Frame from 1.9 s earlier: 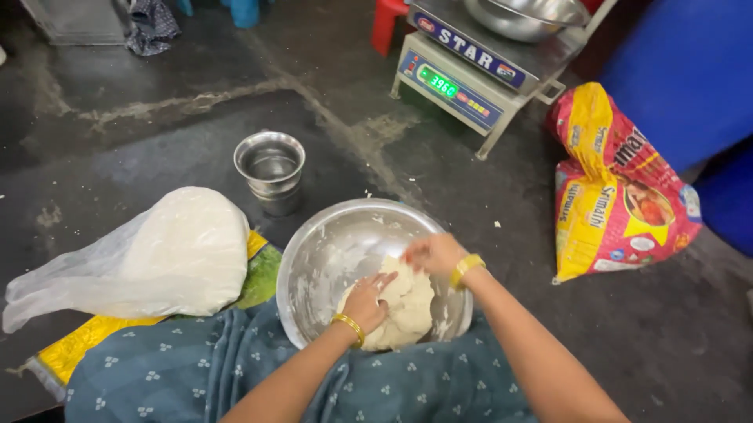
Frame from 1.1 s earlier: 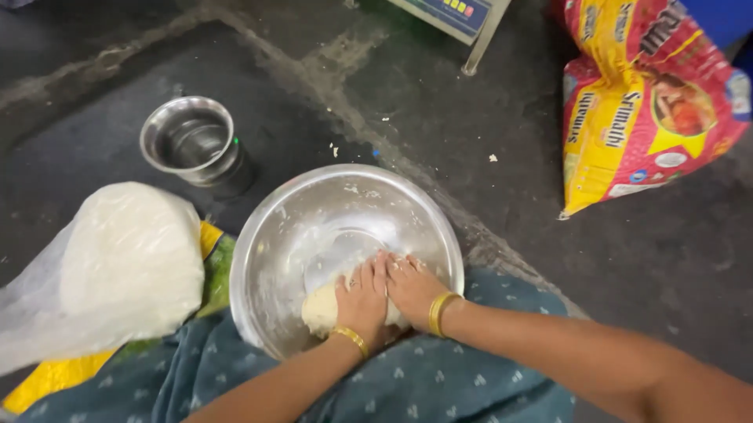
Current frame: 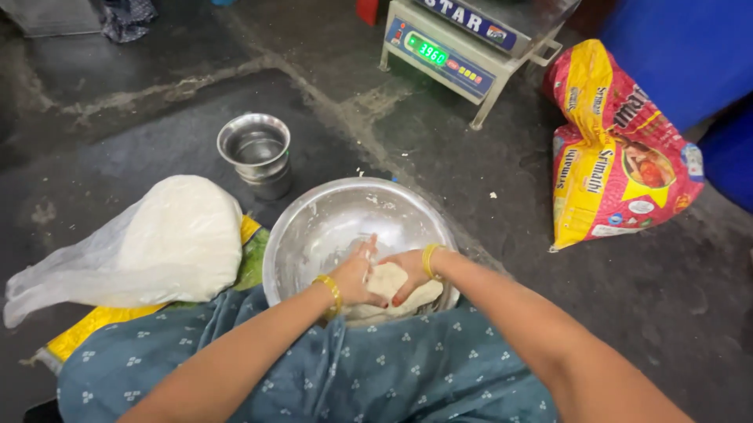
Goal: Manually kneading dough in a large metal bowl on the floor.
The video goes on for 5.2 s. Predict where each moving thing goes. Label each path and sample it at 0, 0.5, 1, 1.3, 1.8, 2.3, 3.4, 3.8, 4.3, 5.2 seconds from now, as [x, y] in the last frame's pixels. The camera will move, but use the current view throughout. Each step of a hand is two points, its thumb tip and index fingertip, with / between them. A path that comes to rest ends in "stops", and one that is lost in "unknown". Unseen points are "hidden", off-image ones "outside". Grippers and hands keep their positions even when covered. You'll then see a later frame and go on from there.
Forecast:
ball of pale dough: [394, 290] [382, 275] [378, 265] [374, 276] [367, 281] [375, 292] [372, 289] [377, 288] [374, 278] [368, 286]
left hand: [385, 305]/[376, 236] [382, 292]/[378, 243] [379, 264]/[379, 213] [361, 259]/[353, 219] [362, 270]/[343, 244] [389, 312]/[374, 237] [374, 281]/[366, 233] [391, 317]/[376, 256] [383, 307]/[367, 251] [363, 252]/[334, 242]
right hand: [400, 302]/[381, 261] [399, 296]/[385, 246] [379, 256]/[383, 234] [373, 270]/[395, 252] [354, 210]/[360, 216] [393, 302]/[380, 264] [382, 274]/[373, 232] [394, 307]/[379, 276] [381, 289]/[374, 251] [371, 259]/[384, 259]

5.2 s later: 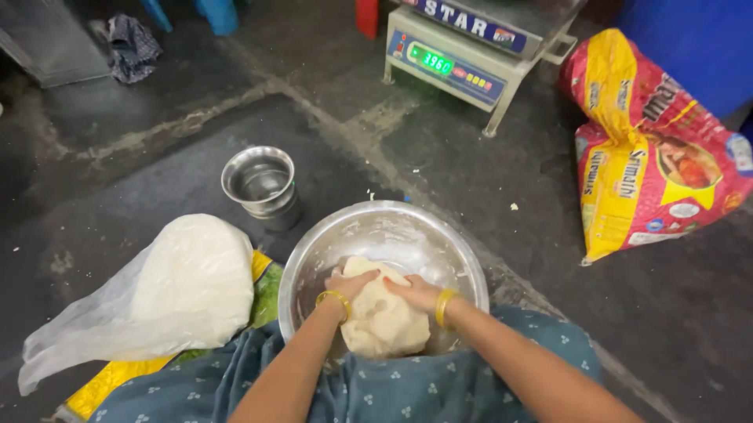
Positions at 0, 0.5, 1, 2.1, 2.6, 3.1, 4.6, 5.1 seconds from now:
ball of pale dough: [384, 310] [400, 332] [401, 324] [391, 304] [369, 312] [372, 295] [391, 315] [387, 327]
left hand: [374, 275]/[344, 264] [402, 317]/[370, 261] [412, 338]/[403, 301] [392, 286]/[388, 239] [372, 339]/[363, 277] [366, 332]/[356, 274] [395, 324]/[371, 276] [377, 314]/[364, 283]
right hand: [384, 281]/[399, 277] [397, 314]/[394, 284] [424, 332]/[400, 300] [385, 272]/[381, 252] [384, 329]/[367, 284] [383, 324]/[366, 271] [385, 282]/[388, 277] [378, 294]/[372, 277]

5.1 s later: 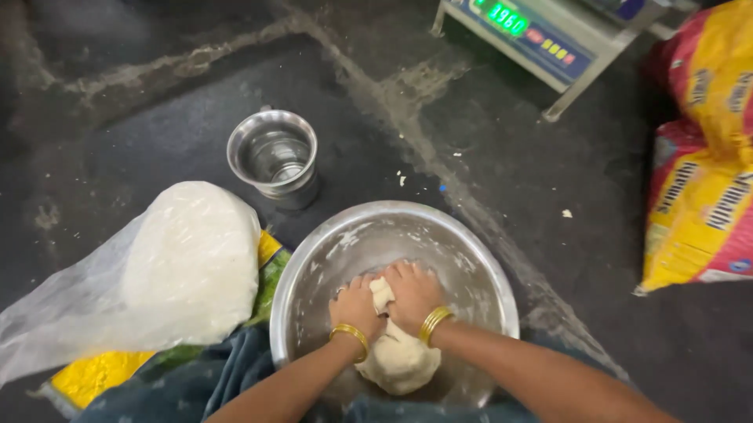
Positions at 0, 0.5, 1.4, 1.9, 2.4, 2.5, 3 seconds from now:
ball of pale dough: [394, 341] [385, 326] [396, 366] [387, 350] [399, 375] [402, 384] [410, 375]
left hand: [383, 321]/[371, 281] [371, 295]/[364, 273] [395, 414]/[385, 333] [387, 336]/[382, 300] [397, 379]/[393, 315] [405, 388]/[393, 317] [414, 407]/[410, 323]
right hand: [388, 301]/[382, 279] [383, 272]/[383, 253] [406, 391]/[391, 322] [393, 315]/[390, 293] [414, 366]/[399, 322] [420, 374]/[407, 329] [435, 414]/[419, 349]

